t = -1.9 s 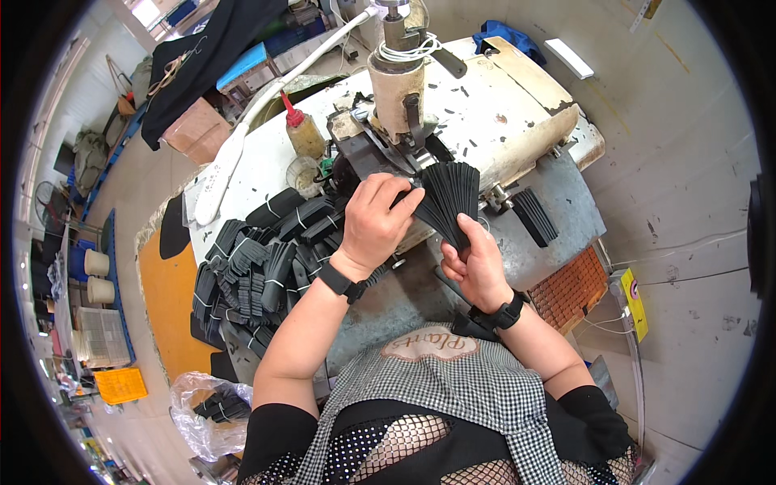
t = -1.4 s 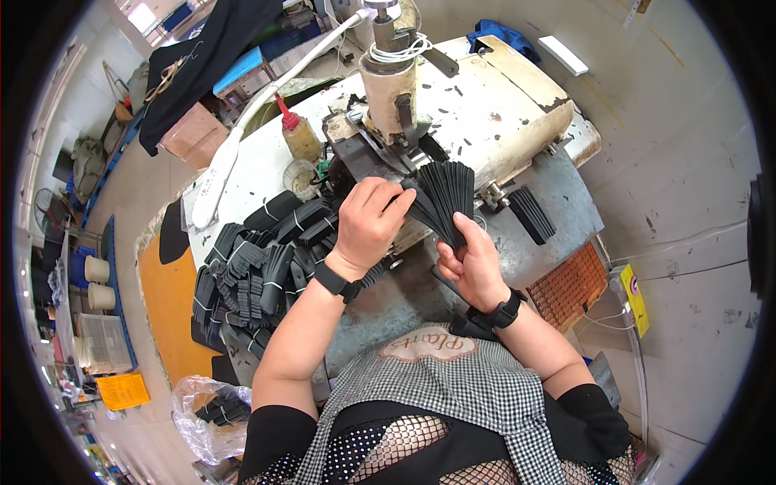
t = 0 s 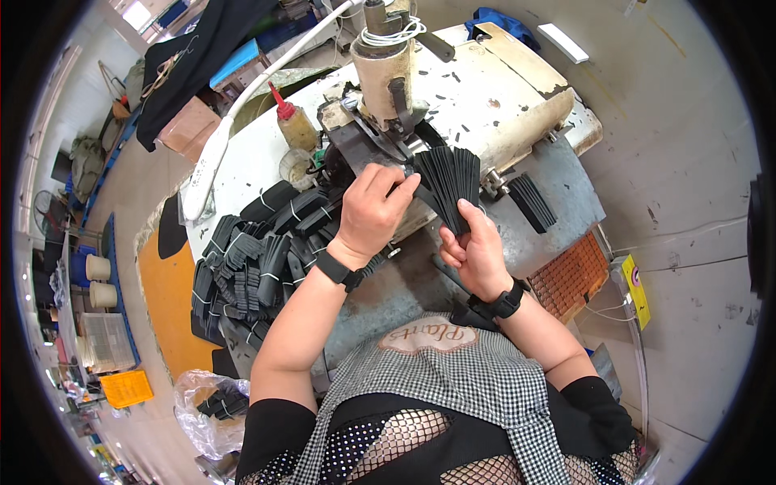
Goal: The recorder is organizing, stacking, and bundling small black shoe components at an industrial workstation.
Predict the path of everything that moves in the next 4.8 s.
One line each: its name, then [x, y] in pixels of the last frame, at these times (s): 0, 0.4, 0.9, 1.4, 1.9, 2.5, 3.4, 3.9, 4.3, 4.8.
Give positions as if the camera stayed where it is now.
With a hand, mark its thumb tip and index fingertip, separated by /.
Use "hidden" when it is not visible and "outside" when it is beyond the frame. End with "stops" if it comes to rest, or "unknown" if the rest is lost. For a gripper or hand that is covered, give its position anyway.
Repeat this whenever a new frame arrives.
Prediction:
stack of black strips: [450, 187] [451, 188] [430, 221] [440, 206] [408, 239] [388, 265] [373, 287] [377, 293] [401, 284] [444, 259]
single black strip: [452, 274] [452, 274] [452, 274] [452, 274] [443, 281] [444, 256] [409, 269] [408, 277] [434, 265] [460, 247]
left hand: [402, 193]/[415, 179] [404, 195]/[415, 182] [453, 218]/[460, 197] [469, 212]/[461, 215] [434, 236]/[425, 241] [407, 246]/[412, 254] [375, 252]/[420, 244] [379, 259]/[429, 249] [407, 252]/[452, 237] [461, 230]/[486, 214]
right hand: [465, 201]/[452, 214] [463, 202]/[454, 213] [452, 243]/[436, 248] [460, 265]/[457, 246] [456, 289]/[460, 275] [463, 268]/[466, 263] [424, 270]/[422, 271] [426, 289]/[419, 279] [456, 278]/[444, 267] [479, 275]/[477, 259]

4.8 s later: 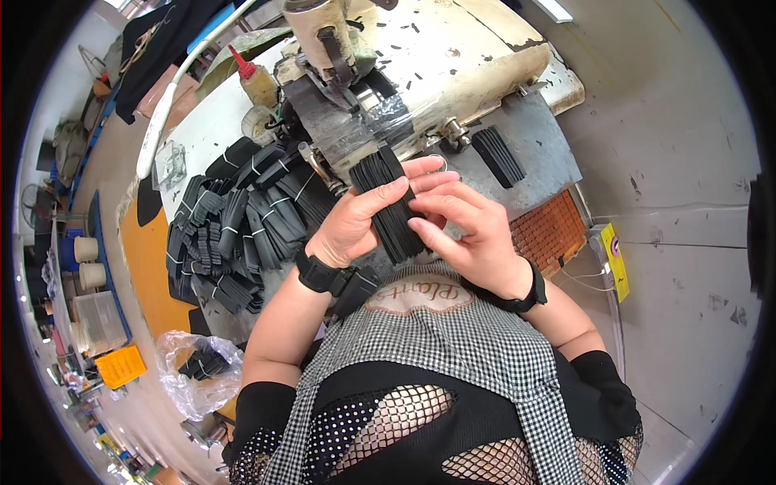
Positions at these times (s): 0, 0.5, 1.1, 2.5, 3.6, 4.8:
stack of black strips: [387, 206] [384, 208] [391, 227] [391, 200] [400, 230] [395, 229]
single black strip: [403, 194] [407, 206] [412, 227] hidden hidden hidden
left hand: [402, 176]/[436, 161] [400, 190]/[429, 167] [409, 212]/[436, 192] [409, 208]/[400, 198] [404, 216]/[419, 218] [398, 224]/[411, 224]
right hand: [423, 223]/[419, 206] [465, 200]/[462, 200] [460, 204]/[455, 203] [434, 174]/[439, 170] [410, 202]/[410, 191] [519, 149]/[528, 110]

